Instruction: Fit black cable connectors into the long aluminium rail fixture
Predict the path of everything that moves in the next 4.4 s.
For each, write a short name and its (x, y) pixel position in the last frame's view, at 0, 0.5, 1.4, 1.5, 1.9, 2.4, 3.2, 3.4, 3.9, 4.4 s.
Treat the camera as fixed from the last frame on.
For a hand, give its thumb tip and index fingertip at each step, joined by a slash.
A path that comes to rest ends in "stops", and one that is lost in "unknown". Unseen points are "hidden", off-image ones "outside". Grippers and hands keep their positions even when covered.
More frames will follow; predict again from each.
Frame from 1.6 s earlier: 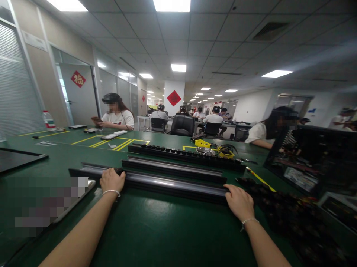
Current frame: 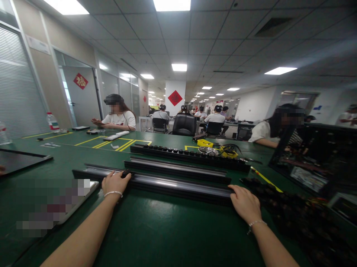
small black cable connector: (126, 173) (128, 174) (131, 174) (132, 175) (133, 174) (135, 174) (138, 175) (138, 175) (139, 175) (141, 176)
left hand: (130, 174)/(126, 174) (131, 175)/(127, 173) (135, 175)/(131, 174) (136, 175)/(132, 173) (137, 175)/(133, 174) (139, 176)/(135, 174) (142, 176)/(138, 175) (142, 176)/(139, 175) (143, 177)/(138, 170) (143, 178)/(140, 171)

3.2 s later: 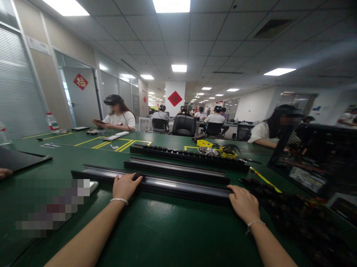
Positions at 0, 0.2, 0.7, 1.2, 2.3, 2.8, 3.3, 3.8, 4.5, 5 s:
small black cable connector: (137, 175) (137, 175) (138, 175) (140, 176) (145, 177) (147, 177) (148, 178) (149, 178) (151, 178) (153, 178)
left hand: (141, 177)/(138, 176) (141, 177)/(138, 176) (142, 178)/(137, 171) (143, 179)/(139, 171) (148, 180)/(144, 172) (150, 181)/(146, 172) unknown

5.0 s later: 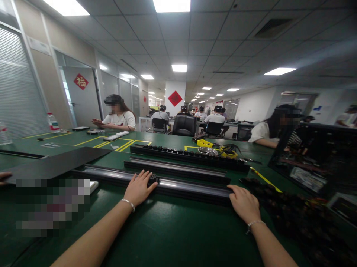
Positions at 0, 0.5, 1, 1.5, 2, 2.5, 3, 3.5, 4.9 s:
small black cable connector: (153, 178) (155, 179) (157, 180) (158, 180) (160, 180) (161, 180) (163, 181) (164, 181) (170, 182)

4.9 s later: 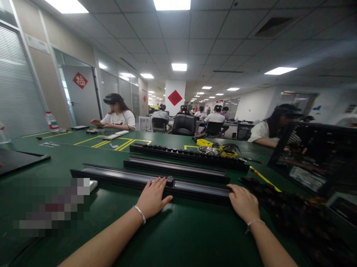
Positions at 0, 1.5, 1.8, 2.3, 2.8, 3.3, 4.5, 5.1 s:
small black cable connector: (170, 181) (176, 182) (177, 182) (178, 181) (179, 181) (179, 182) (181, 183) (183, 182)
right hand: (233, 192)/(227, 186) (233, 192)/(227, 186) (228, 191)/(223, 184) (186, 201)/(178, 185) (183, 201)/(175, 185) (181, 199)/(175, 184) (182, 198)/(176, 185) (183, 198)/(178, 185)

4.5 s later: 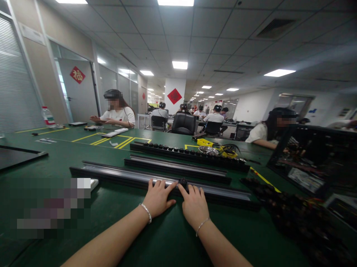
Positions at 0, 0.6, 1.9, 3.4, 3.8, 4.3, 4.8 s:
small black cable connector: (184, 182) (186, 182) (189, 183) (194, 184) (195, 185) (197, 184) (199, 185)
right hand: (185, 198)/(179, 185) (186, 198)/(180, 185) (191, 200)/(184, 186) (196, 200)/(189, 187) (197, 200)/(190, 187) (198, 200)/(191, 187) (200, 200)/(194, 187)

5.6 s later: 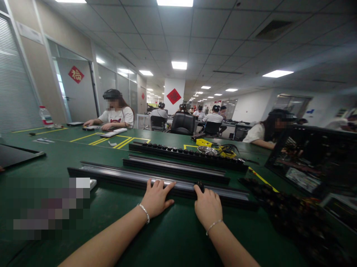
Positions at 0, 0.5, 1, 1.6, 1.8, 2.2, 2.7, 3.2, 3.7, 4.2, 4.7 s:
small black cable connector: (200, 185) (202, 185) (203, 185) (205, 186) (206, 186) (207, 186) (208, 186) (209, 187) (209, 187) (211, 187) (214, 187)
right hand: (200, 199)/(195, 187) (202, 198)/(196, 187) (203, 198)/(197, 187) (204, 197)/(199, 186) (205, 197)/(199, 187) (206, 197)/(201, 187) (206, 198)/(202, 187) (207, 197)/(204, 188) (207, 197)/(204, 187) (208, 197)/(206, 188) (210, 197)/(208, 188)

